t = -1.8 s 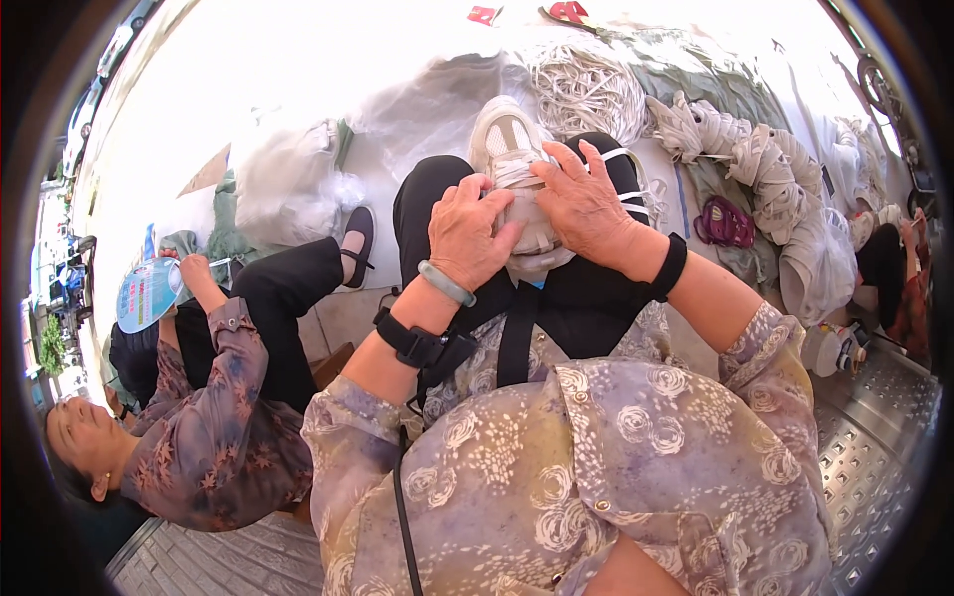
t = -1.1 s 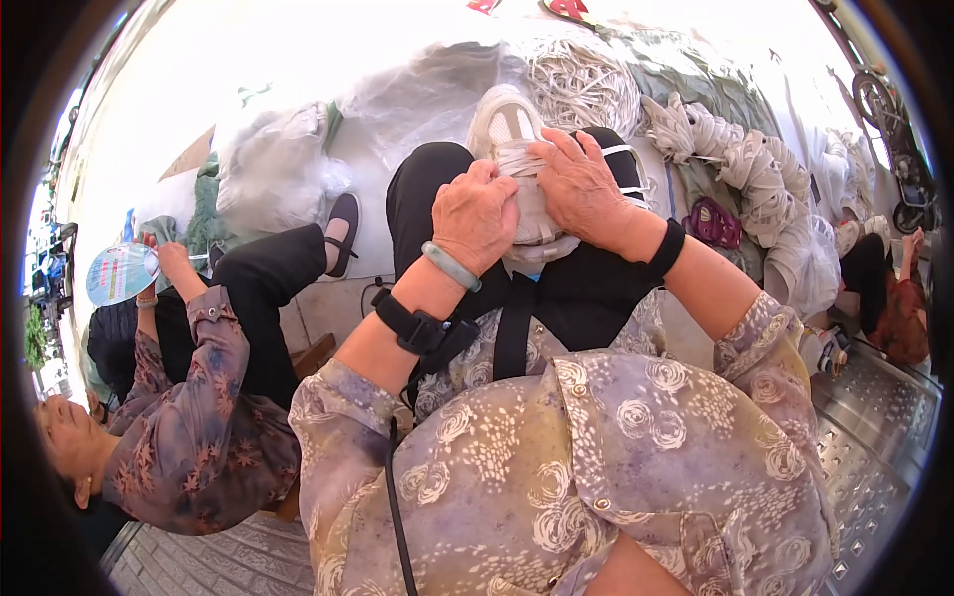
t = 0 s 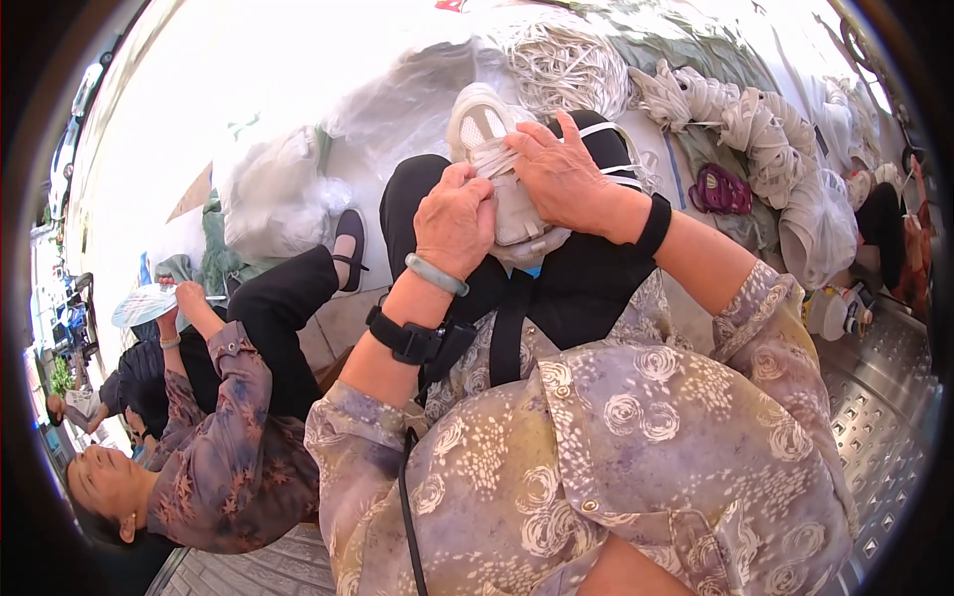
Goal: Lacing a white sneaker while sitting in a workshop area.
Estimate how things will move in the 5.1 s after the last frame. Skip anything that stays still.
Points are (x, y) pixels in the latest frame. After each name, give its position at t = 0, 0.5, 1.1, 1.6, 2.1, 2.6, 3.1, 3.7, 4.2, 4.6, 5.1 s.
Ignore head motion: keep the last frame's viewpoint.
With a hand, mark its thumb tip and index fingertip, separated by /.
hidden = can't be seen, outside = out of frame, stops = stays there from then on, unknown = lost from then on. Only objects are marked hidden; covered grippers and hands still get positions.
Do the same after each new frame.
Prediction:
right hand: (531, 186)/(523, 168) (537, 191)/(529, 180) (529, 193)/(520, 178) (530, 192)/(515, 191) (527, 184)/(515, 166) (532, 188)/(517, 169) (527, 174)/(525, 171) (512, 198)/(501, 179) (512, 197)/(501, 168) (509, 195)/(503, 170) (520, 195)/(509, 179)

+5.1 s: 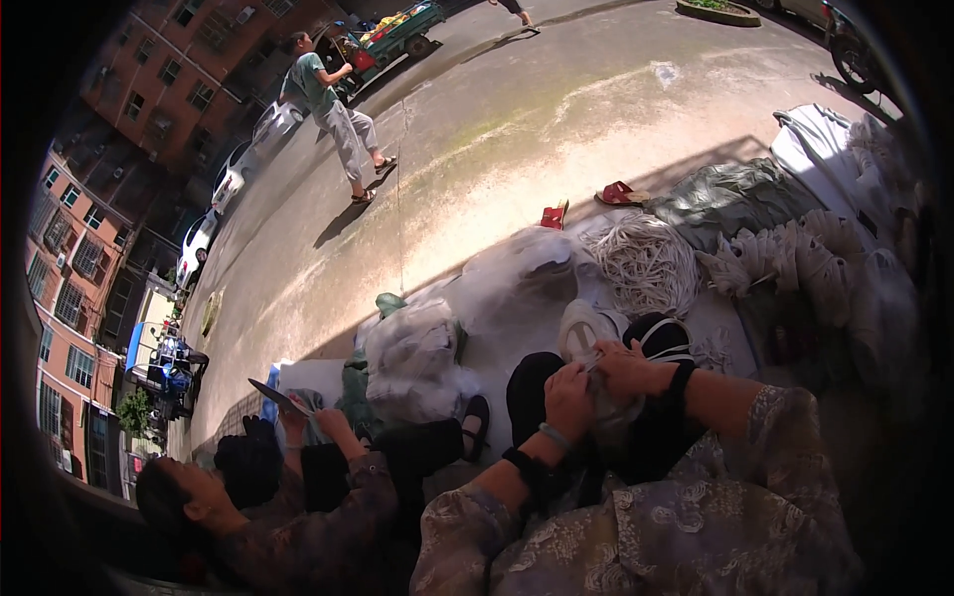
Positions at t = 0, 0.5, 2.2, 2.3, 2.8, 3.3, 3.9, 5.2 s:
left hand: (589, 388)/(586, 376) (586, 393)/(581, 377) (516, 411)/(511, 401) (552, 391)/(553, 381) (441, 414)/(440, 415) (549, 405)/(552, 384) (549, 404)/(549, 404) (544, 400)/(546, 396)
right hand: (607, 386)/(600, 374) (611, 383)/(605, 379) (644, 316)/(643, 314) (646, 313)/(644, 310) (620, 359)/(618, 344) (640, 364)/(644, 361) (651, 367)/(655, 364) (739, 323)/(734, 318)

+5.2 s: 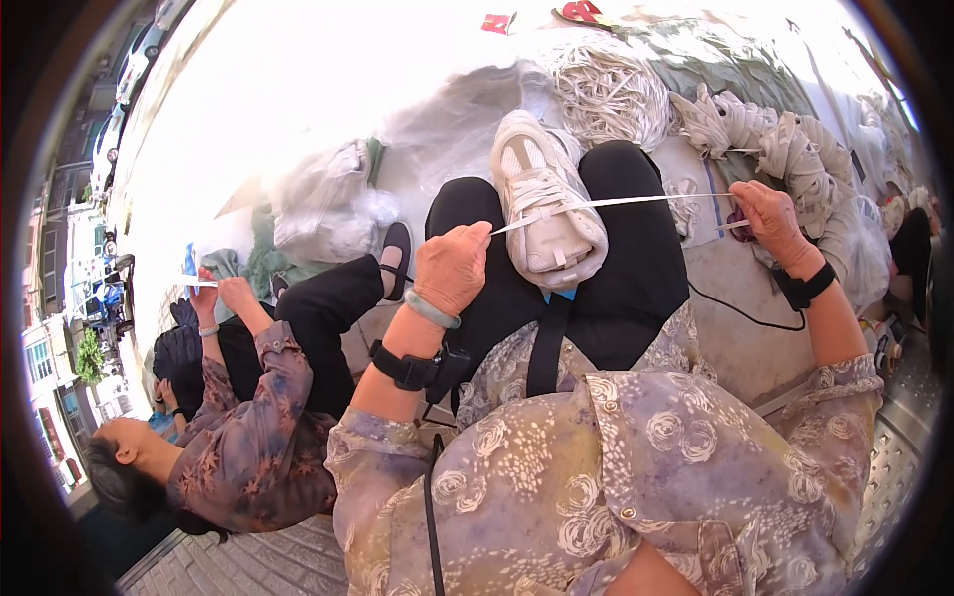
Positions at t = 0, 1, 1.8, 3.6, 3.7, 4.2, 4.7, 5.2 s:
white sneaker: (546, 201) (548, 199) (553, 201) (560, 192) (563, 191) (564, 193) (547, 188) (547, 188)
white shoelace: (544, 200) (545, 196) (550, 196) (556, 186) (558, 185) (560, 183) (555, 189) (554, 193)
left hand: (482, 239)/(485, 234) (522, 244)/(513, 234) (228, 200)/(228, 208) (567, 239)/(570, 204) (567, 240)/(573, 206) (513, 194)/(528, 193) (486, 194)/(488, 184) (542, 241)/(544, 250)
right hand: (742, 197)/(736, 189) (783, 224)/(780, 217) unknown

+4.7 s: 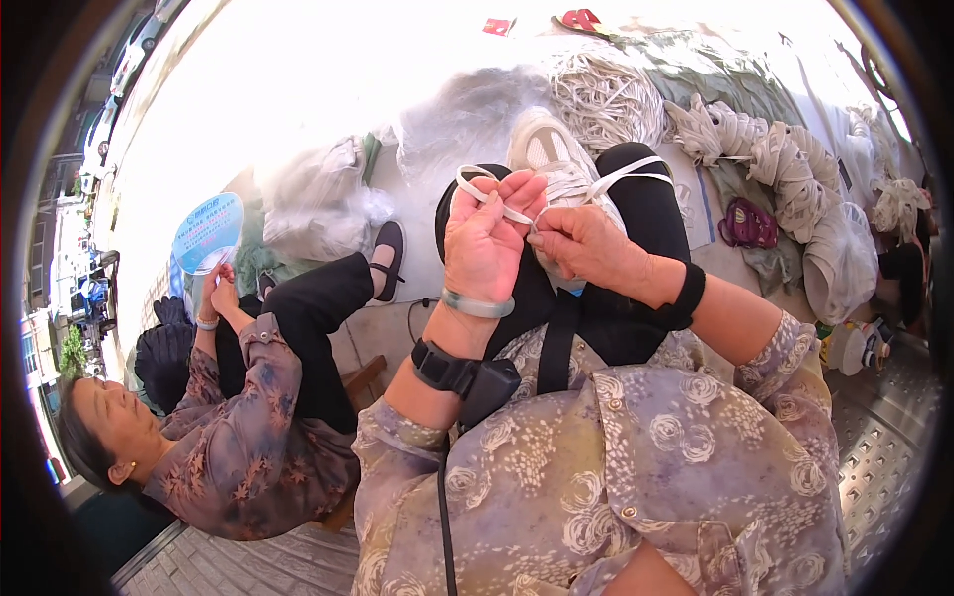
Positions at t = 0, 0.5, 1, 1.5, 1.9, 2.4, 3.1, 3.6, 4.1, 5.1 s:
left hand: (495, 193)/(498, 182) (549, 241)/(550, 250) (533, 221)/(535, 232) (534, 207)/(535, 219) (536, 209)/(535, 212) (558, 243)/(540, 213) (531, 231)/(533, 209) (501, 202)/(492, 192) (489, 198)/(491, 198) (559, 207)/(555, 199)
right hand: (531, 241)/(550, 253) (557, 261)/(561, 264) (582, 236)/(571, 225) (571, 221)/(559, 209) (567, 220)/(555, 206) (568, 220)/(558, 211) (601, 223)/(603, 219) (714, 249)/(716, 242) (635, 243)/(633, 232) (578, 224)/(585, 202)

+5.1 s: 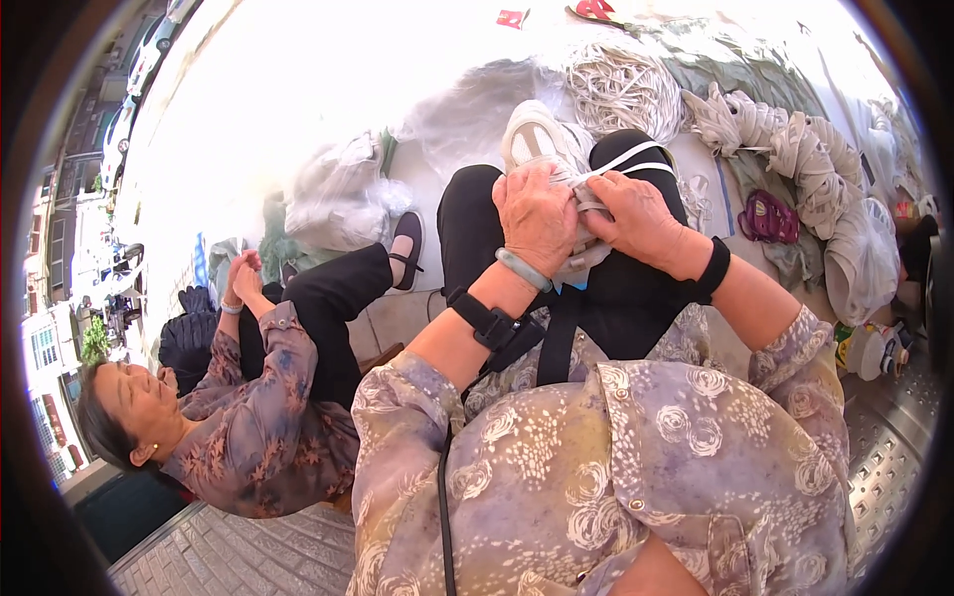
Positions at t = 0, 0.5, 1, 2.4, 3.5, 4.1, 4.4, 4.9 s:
white shoelace: (575, 179) (580, 181) (563, 186) (559, 175) (563, 181) (552, 187) stops
left hand: (572, 199)/(568, 191) (577, 198)/(568, 183) (443, 274)/(440, 262) (547, 222)/(543, 207) (544, 233)/(540, 213) (509, 236)/(510, 229) (479, 251)/(480, 242) (395, 280)/(395, 275)
right hand: (590, 215)/(598, 194) (603, 204)/(596, 198) (616, 208)/(597, 183) (612, 208)/(597, 174) (597, 223)/(608, 187) (598, 175)/(638, 167) (602, 190)/(634, 191) (596, 183)/(590, 168)

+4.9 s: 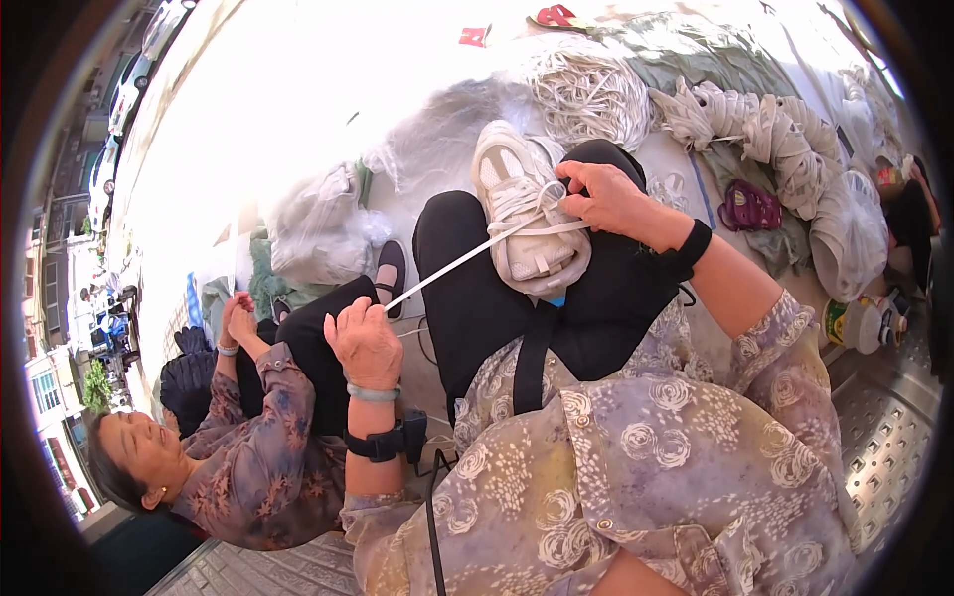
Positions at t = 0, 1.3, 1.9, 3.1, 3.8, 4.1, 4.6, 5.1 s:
white sneaker: (529, 209) (524, 210) (520, 213) (506, 226) (523, 209) stops
white shoelace: (528, 210) (520, 208) (517, 212) (513, 224) (522, 202) stops
left hand: (382, 317)/(381, 312) (454, 279)/(456, 271) (496, 256)/(488, 246) (229, 220)/(233, 216) (465, 284)/(476, 298) (490, 267)/(501, 284) (487, 257)/(502, 270) (491, 260)/(506, 274)
right hand: (568, 200)/(561, 185) (557, 210)/(553, 204) (581, 225)/(585, 215) (681, 55)/(689, 63) (599, 230)/(600, 240) (567, 216)/(571, 223) (555, 194)/(561, 198) (566, 208)/(570, 206)

